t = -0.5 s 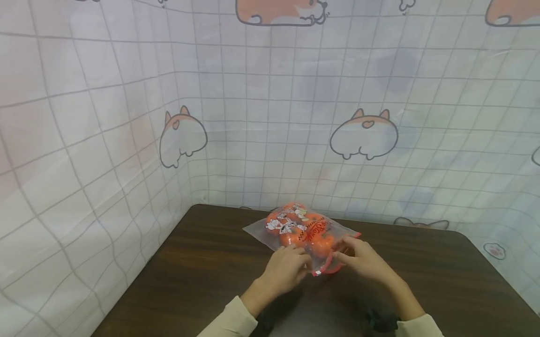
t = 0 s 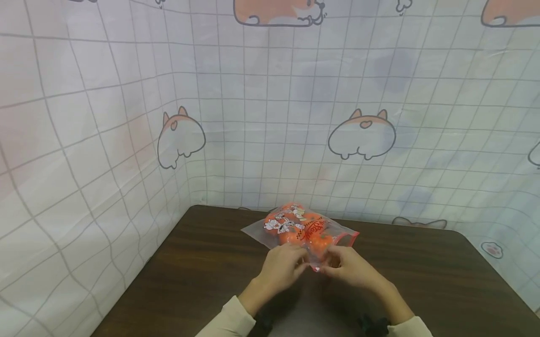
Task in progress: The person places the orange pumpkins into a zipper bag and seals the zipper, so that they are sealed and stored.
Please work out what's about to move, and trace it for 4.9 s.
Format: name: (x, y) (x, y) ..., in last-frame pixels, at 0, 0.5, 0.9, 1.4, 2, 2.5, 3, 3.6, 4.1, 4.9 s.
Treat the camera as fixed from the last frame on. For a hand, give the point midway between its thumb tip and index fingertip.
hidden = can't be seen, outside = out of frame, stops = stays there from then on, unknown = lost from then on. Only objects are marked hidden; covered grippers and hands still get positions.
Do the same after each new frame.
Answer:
left hand: (305, 260) (305, 258) (304, 257) (306, 257) (305, 255) (305, 254) (305, 253) (303, 252) (301, 250) (295, 244)

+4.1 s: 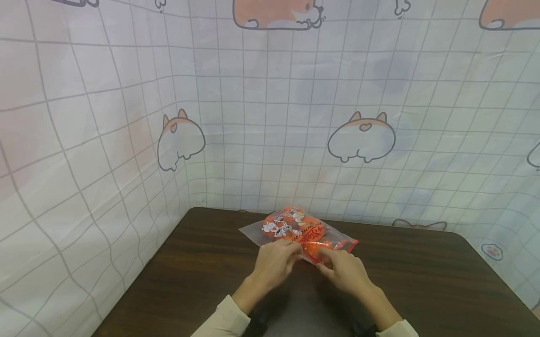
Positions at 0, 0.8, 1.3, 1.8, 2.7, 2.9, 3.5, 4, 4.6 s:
left hand: (301, 252) (294, 246) (292, 243) (289, 240) (285, 236) (283, 234) (278, 230) stops
right hand: (315, 260) (321, 259) (324, 259) (328, 257) (332, 254) (334, 253) (341, 255) stops

